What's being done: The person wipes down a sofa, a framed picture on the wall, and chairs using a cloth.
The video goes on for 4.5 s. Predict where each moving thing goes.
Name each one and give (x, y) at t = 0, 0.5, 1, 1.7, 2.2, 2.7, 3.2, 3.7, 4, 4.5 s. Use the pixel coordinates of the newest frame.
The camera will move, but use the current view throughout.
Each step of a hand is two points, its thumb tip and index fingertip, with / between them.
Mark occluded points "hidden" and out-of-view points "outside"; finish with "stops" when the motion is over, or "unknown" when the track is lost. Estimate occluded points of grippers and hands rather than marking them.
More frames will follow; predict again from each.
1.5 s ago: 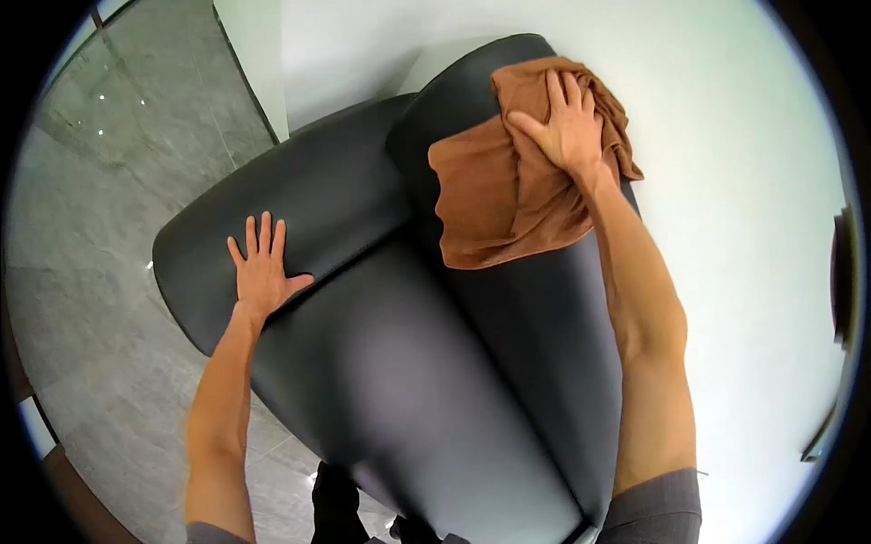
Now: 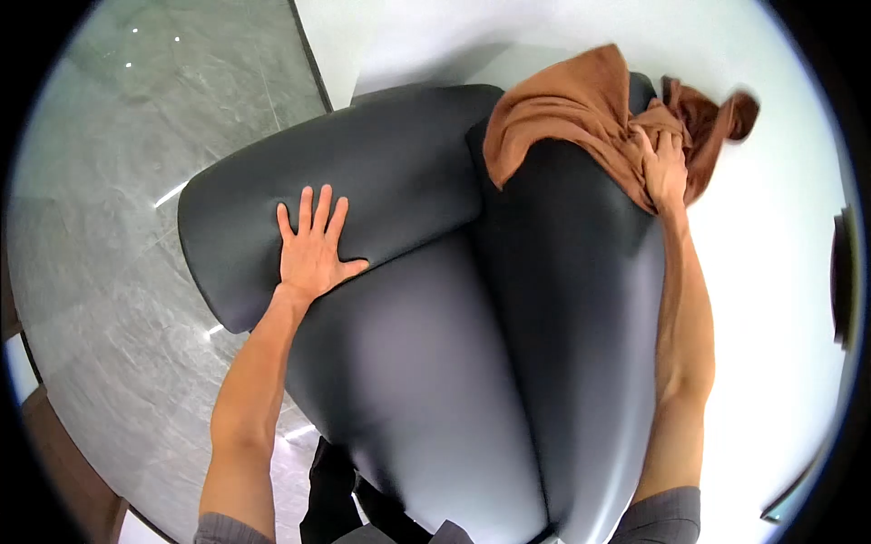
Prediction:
brown cloth: (612, 125) (508, 121) (494, 188) (410, 269) (321, 436) outside outside outside outside outside
left hand: (360, 264)/(343, 199) (308, 265)/(287, 209) (404, 356)/(392, 309) (339, 470)/(346, 454) (309, 507)/(309, 493) outside outside outside outside outside
right hand: (636, 130)/(659, 125) (523, 74)/(529, 81) (484, 168)/(484, 178) (420, 313)/(424, 283) (312, 477)/(304, 460) outside outside outside outside outside

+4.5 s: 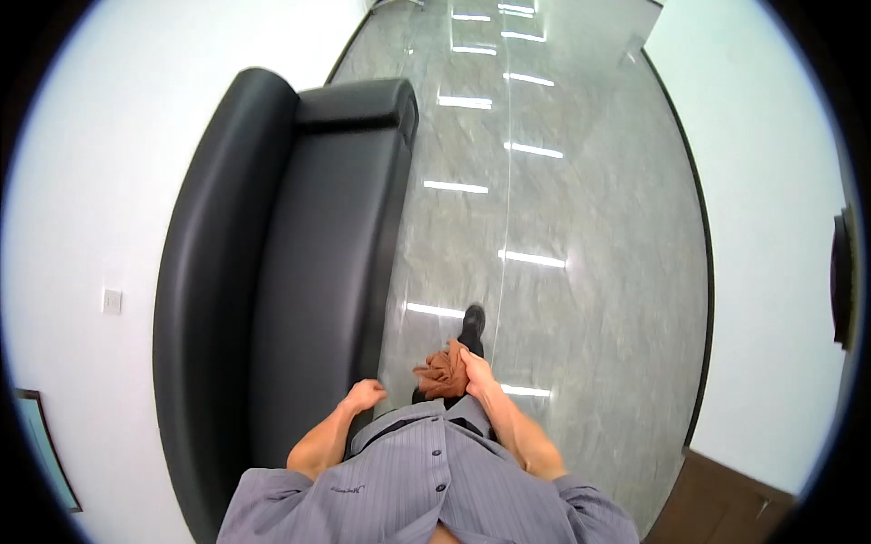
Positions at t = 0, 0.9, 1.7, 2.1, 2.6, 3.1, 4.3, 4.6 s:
brown cloth: (442, 373) (472, 89) (469, 4) outside outside outside outside outside
left hand: (383, 409)/(378, 403) (490, 99)/(485, 92) (467, 2)/(474, 4) outside outside outside outside outside
right hand: (456, 362)/(445, 362) (471, 96)/(471, 100) outside outside outside outside outside outside

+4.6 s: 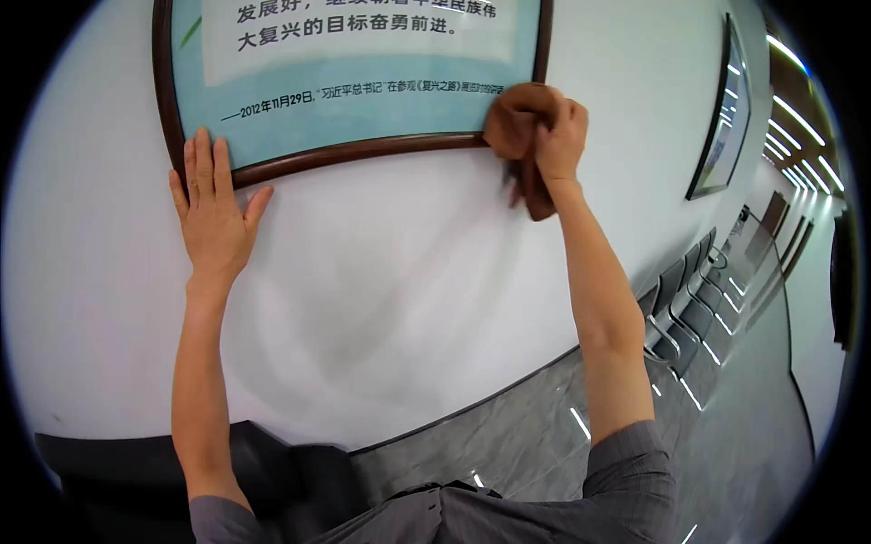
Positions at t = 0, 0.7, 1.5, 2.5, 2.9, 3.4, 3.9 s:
brown cloth: (524, 136) (531, 55) (577, 488) (648, 355) (670, 311) (670, 332) (681, 338)
left hand: (262, 183)/(220, 137) (267, 181)/(224, 132) (392, 328)/(373, 306) (607, 354)/(600, 352) (604, 361)/(594, 366) (659, 328)/(651, 329) (645, 322)/(644, 325)
right hand: (536, 114)/(535, 87) (530, 32)/(541, 2) (574, 491)/(570, 486) (655, 349)/(653, 349) (665, 310)/(668, 306) (675, 340)/(676, 334) (675, 345)/(675, 341)

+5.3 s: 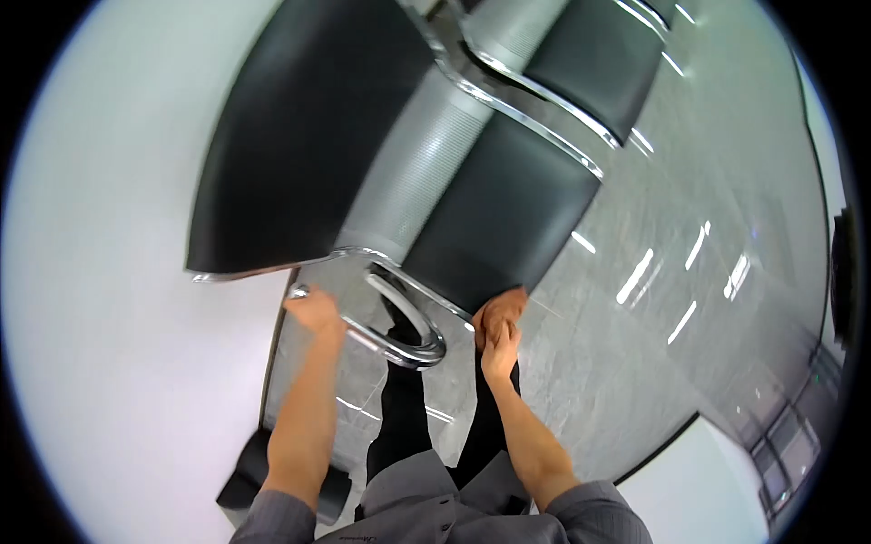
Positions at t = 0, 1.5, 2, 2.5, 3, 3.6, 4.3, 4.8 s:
brown cloth: (499, 313) (388, 50) (376, 232) (488, 71) (408, 304) (629, 118) (550, 55) outside
left hand: (316, 284)/(304, 292) (262, 82)/(254, 95) (263, 82)/(254, 93) (265, 80)/(248, 93) (261, 80)/(244, 98) outside outside outside
right hand: (491, 328)/(502, 313) (351, 77)/(375, 55) (340, 222)/(354, 210) (472, 103)/(485, 90) (415, 300)/(412, 287) (627, 140)/(619, 118) (562, 79)/(552, 74) (570, 5)/outside

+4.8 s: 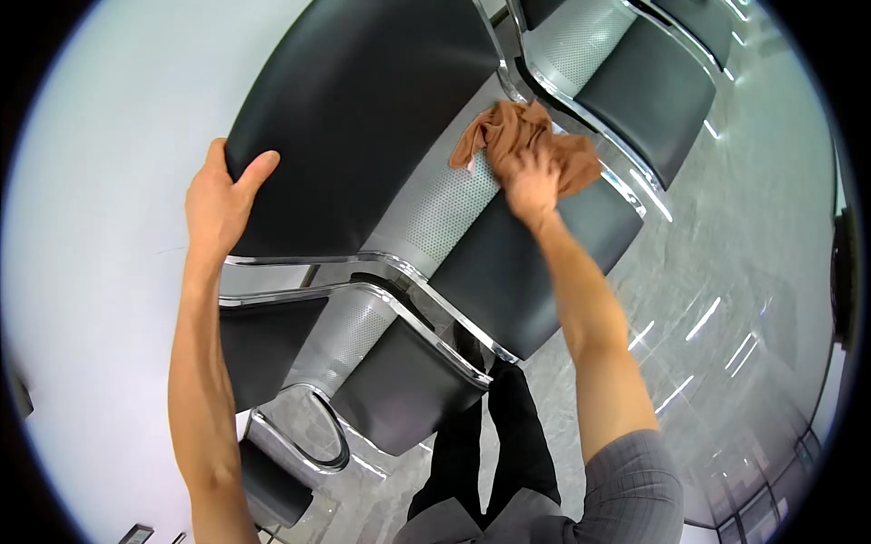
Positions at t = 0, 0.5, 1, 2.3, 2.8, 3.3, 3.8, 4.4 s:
brown cloth: (524, 144) (414, 168) (220, 194) outside (574, 7) (579, 67) (670, 72) (701, 133)
left hand: (271, 150)/(240, 155) (227, 145)/(241, 144) (166, 155)/(202, 138) outside outside outside outside outside
right hand: (505, 182)/(506, 160) (404, 120)/(445, 110) (258, 274)/(232, 248) outside outside (582, 82)/(579, 76) (665, 94)/(664, 79) (690, 133)/(700, 134)

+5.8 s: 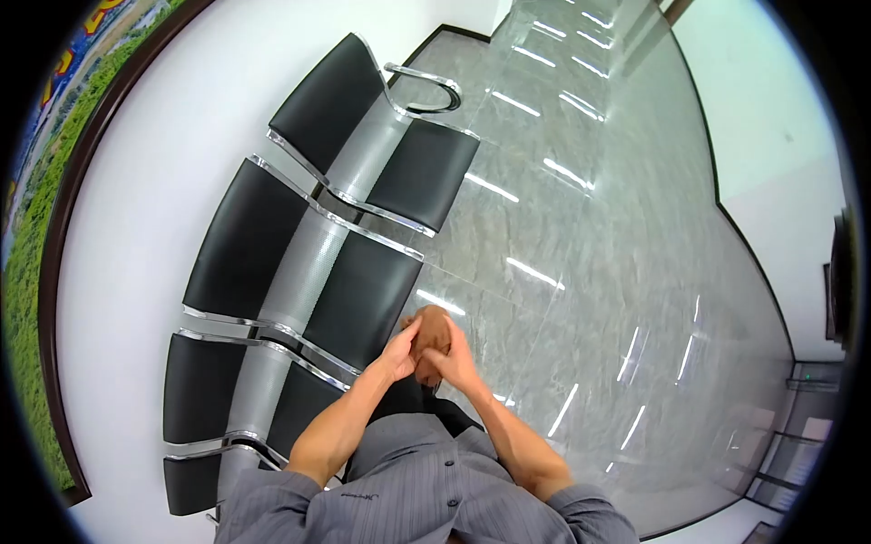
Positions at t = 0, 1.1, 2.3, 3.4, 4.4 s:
brown cloth: (430, 340) (417, 197) (405, 127) (293, 119) (402, 62)
left hand: (420, 320)/(437, 321) (416, 232)/(413, 228) (414, 206)/(412, 199) (364, 186)/(365, 184) (332, 75)/(312, 69)
right hand: (427, 348)/(442, 316) (436, 206)/(427, 203) (402, 142)/(394, 138) (300, 111)/(290, 107) (406, 73)/(397, 62)

